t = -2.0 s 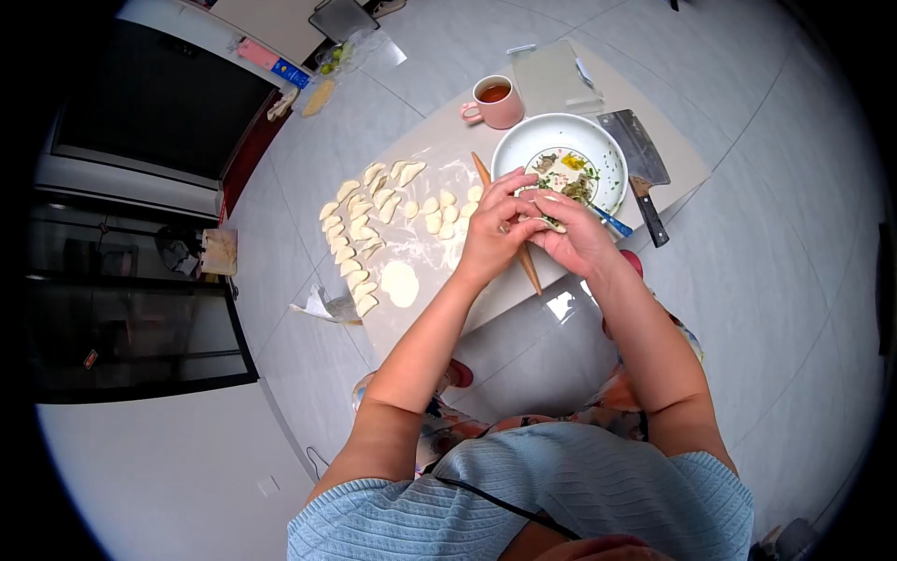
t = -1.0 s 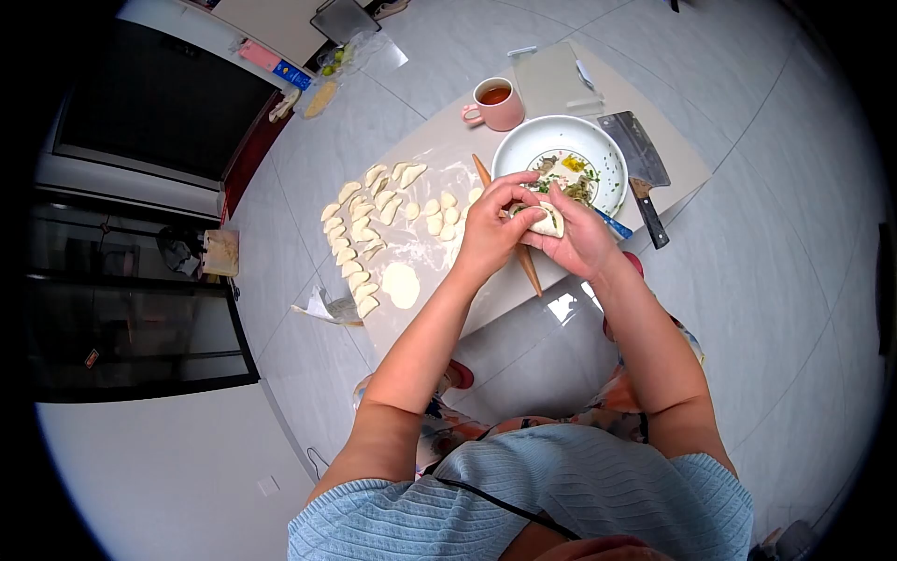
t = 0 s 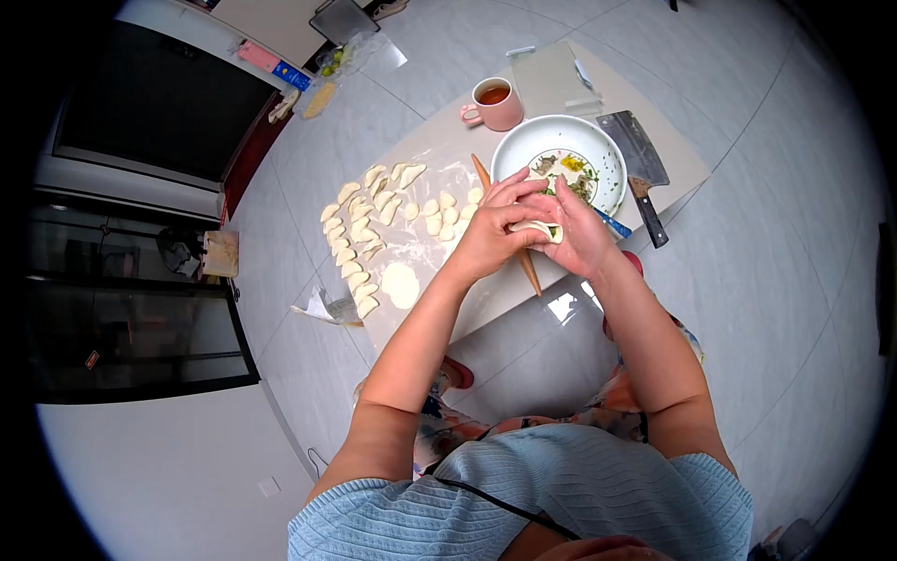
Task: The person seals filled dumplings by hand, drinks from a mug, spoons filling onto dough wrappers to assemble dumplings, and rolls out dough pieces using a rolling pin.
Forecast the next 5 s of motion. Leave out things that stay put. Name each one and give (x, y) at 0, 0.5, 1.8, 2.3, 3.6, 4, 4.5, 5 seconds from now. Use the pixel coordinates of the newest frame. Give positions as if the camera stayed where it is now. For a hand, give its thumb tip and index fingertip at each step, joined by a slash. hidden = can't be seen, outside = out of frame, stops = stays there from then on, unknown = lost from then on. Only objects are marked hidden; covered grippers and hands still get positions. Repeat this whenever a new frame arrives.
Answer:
filled crescent dumpling: (542, 229) (543, 222) (545, 208) (541, 205) (536, 208) (533, 211) (531, 218) (531, 222)
left hand: (545, 241)/(552, 218) (537, 220)/(541, 220) (529, 208)/(532, 199) (534, 211)/(528, 181) (513, 205)/(517, 193) (509, 211)/(511, 198) (511, 212)/(516, 199) (513, 218)/(520, 210)

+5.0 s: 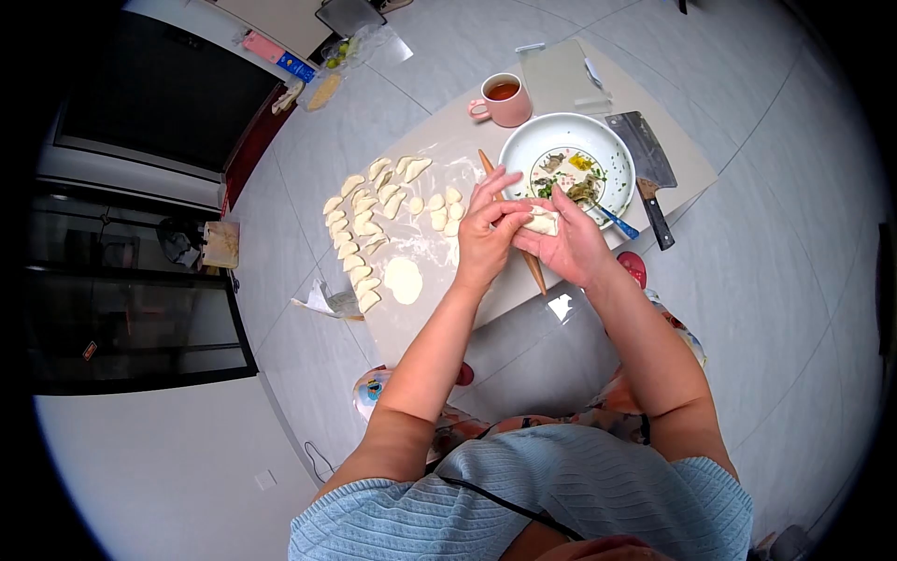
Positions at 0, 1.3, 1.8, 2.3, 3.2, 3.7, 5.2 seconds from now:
filled crescent dumpling: (541, 220) (521, 203) (535, 209) (531, 212) (525, 223) stops
left hand: (523, 215)/(530, 208) (523, 200)/(515, 181) (528, 210)/(530, 198) (531, 213)/(539, 204) (514, 201)/(524, 189) (517, 206)/(522, 202) (518, 211)/(523, 204)
right hand: (557, 186)/(519, 199) (522, 219)/(511, 203) (529, 220)/(522, 222) (524, 227)/(512, 216) (519, 228)/(509, 215) (524, 229)/(512, 206) (522, 235)/(512, 207)

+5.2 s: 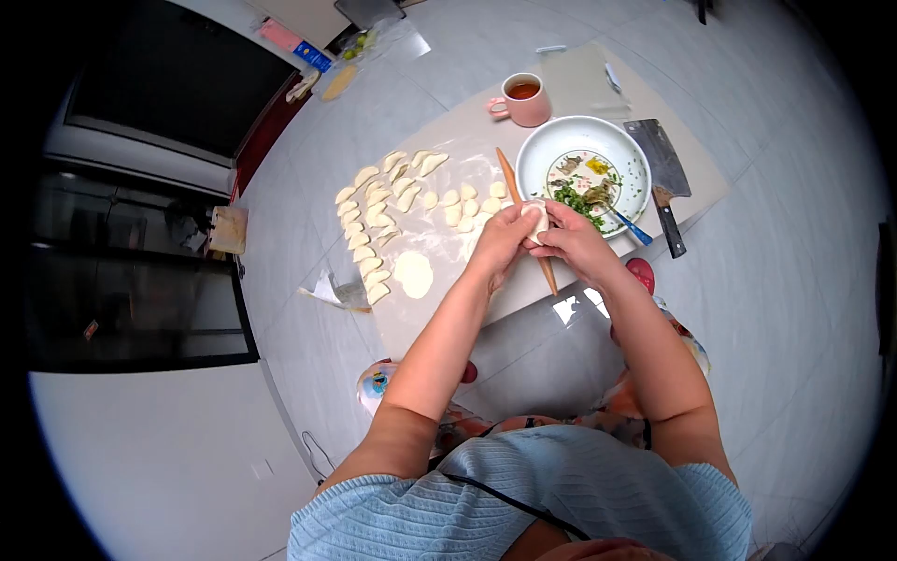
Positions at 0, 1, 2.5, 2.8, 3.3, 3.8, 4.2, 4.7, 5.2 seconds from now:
filled crescent dumpling: (537, 220) (440, 165) hidden (439, 169) stops
pink bunny mug: (526, 101) (526, 101) (518, 110) (582, 187) (670, 400) (671, 445) (667, 440) (651, 463) (649, 462)
left hand: (536, 211)/(541, 204) (438, 155)/(432, 151) (452, 131)/(472, 161) (473, 212)/(452, 266) (477, 442)/(417, 422) (438, 540)/(406, 453) (438, 487)/(381, 452) outside/(398, 479) (398, 491)/(353, 462)
right hand: (538, 235)/(529, 206) (544, 210)/(538, 188) (628, 170)/(618, 158) (628, 170)/(616, 158) (621, 174)/(609, 163) (617, 173)/(605, 163) (615, 174)/(604, 164) (604, 185)/(596, 165) (603, 185)/(596, 164)

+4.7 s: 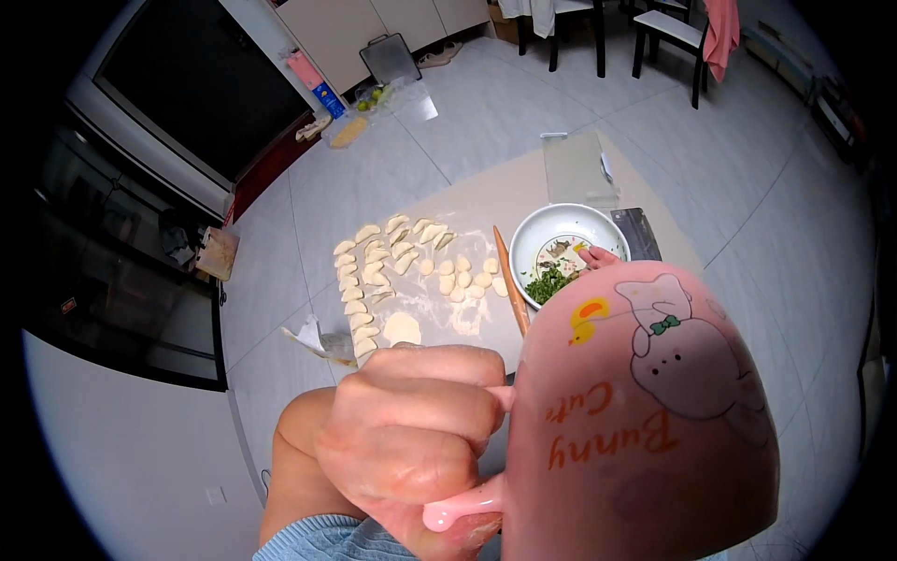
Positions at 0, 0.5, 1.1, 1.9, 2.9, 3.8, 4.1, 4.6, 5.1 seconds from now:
pink bunny mug: (639, 415) (638, 413) (602, 376) (496, 148) (504, 177) stops
round dough wrapper: (402, 330) (402, 330) (402, 330) (402, 330) hidden (399, 333) (403, 334) (439, 331) (462, 325)
left hand: (540, 516)/(463, 473) (488, 464)/(423, 464) (470, 416)/(417, 419) (472, 158)/(472, 180) (482, 189)/(481, 203) (399, 341)/(390, 343) (403, 334)/(398, 329) (434, 323)/(440, 319) (462, 313)/(471, 306)
right hand: (590, 271)/(586, 253) (590, 271)/(585, 252) (597, 260)/(586, 251) (604, 260)/(594, 248) (606, 262)/(595, 250) (541, 280)/(530, 271) (482, 308)/(478, 303) (464, 329)/(462, 335) (583, 296)/(592, 292)

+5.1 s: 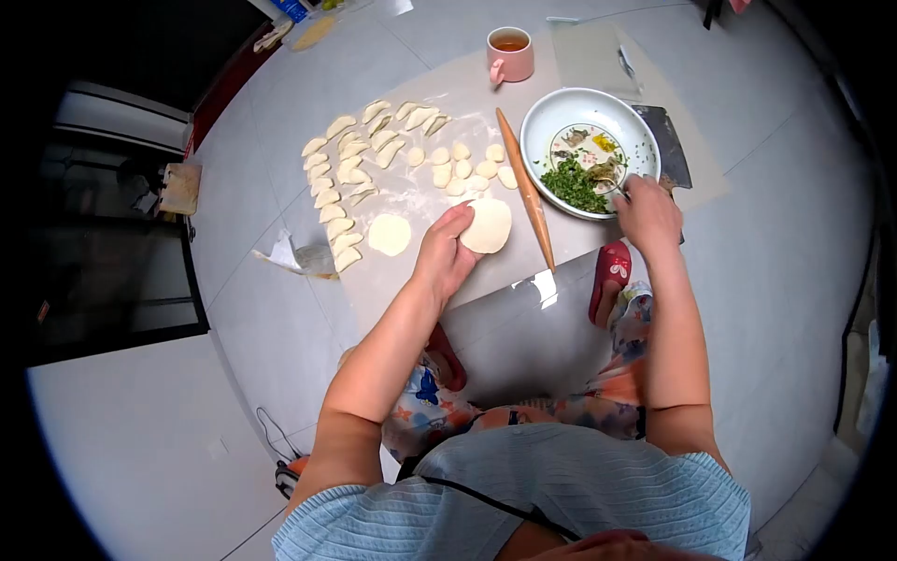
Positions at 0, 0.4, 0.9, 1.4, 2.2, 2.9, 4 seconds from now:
round dough wrapper: (485, 226) (489, 230) (486, 229) (531, 230) (584, 190) (600, 159) (611, 150)
blue-handled metal spoon: (617, 189) (620, 176) (607, 170) (633, 201) (623, 186) (631, 168) (632, 158)
left hand: (470, 209)/(478, 200) (478, 217)/(487, 210) (476, 215)/(485, 207) (508, 221)/(518, 213) (562, 178)/(574, 170) (551, 129)/(589, 140) (552, 120)/(589, 120)
right hand: (618, 195)/(626, 191) (643, 205)/(633, 183) (635, 185)/(618, 167) (658, 210)/(651, 209) (639, 204)/(626, 203) (646, 193)/(640, 180) (649, 193)/(640, 168)

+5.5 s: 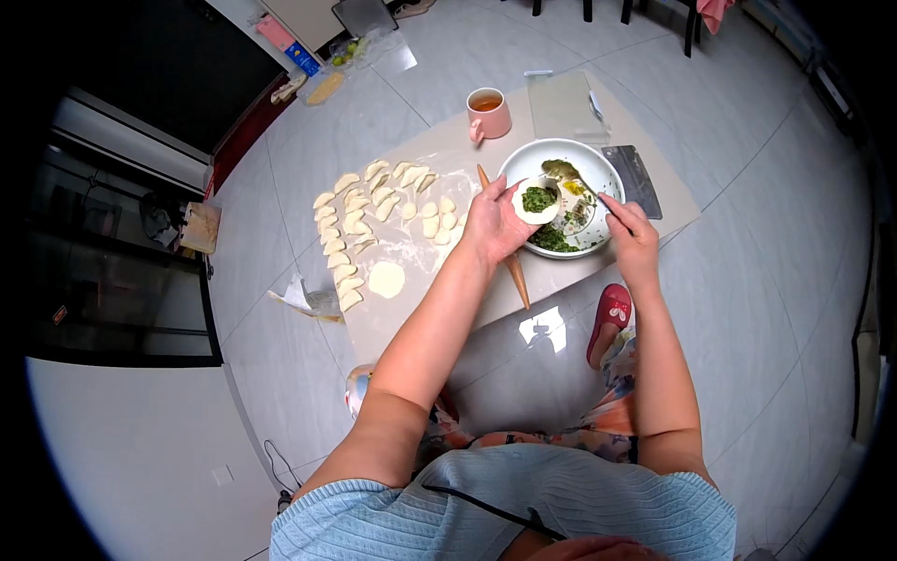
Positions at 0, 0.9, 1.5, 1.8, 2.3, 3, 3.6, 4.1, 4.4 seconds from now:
round dough wrapper: (537, 201) (503, 205) (515, 295) (513, 295) (503, 259) (523, 212) (516, 220) (522, 232) (551, 239)
blue-handled metal spoon: (590, 191) (601, 189) (591, 221) (591, 218) (582, 218) (576, 215) (594, 234) (590, 248) hidden
left hand: (504, 176)/(540, 177) (474, 189)/(499, 184) (496, 274)/(517, 275) (494, 278)/(516, 278) (480, 245)/(502, 237) (502, 201)/(523, 195) (494, 204)/(512, 199) (491, 206)/(518, 208) (524, 201)/(552, 208)
right hand: (612, 218)/(607, 198) (621, 211)/(614, 209) (607, 228)/(606, 225) (605, 225)/(606, 224) (601, 228)/(596, 226) (599, 227)/(595, 218) (607, 238)/(606, 235) (600, 254)/(601, 252) (606, 207)/(574, 216)

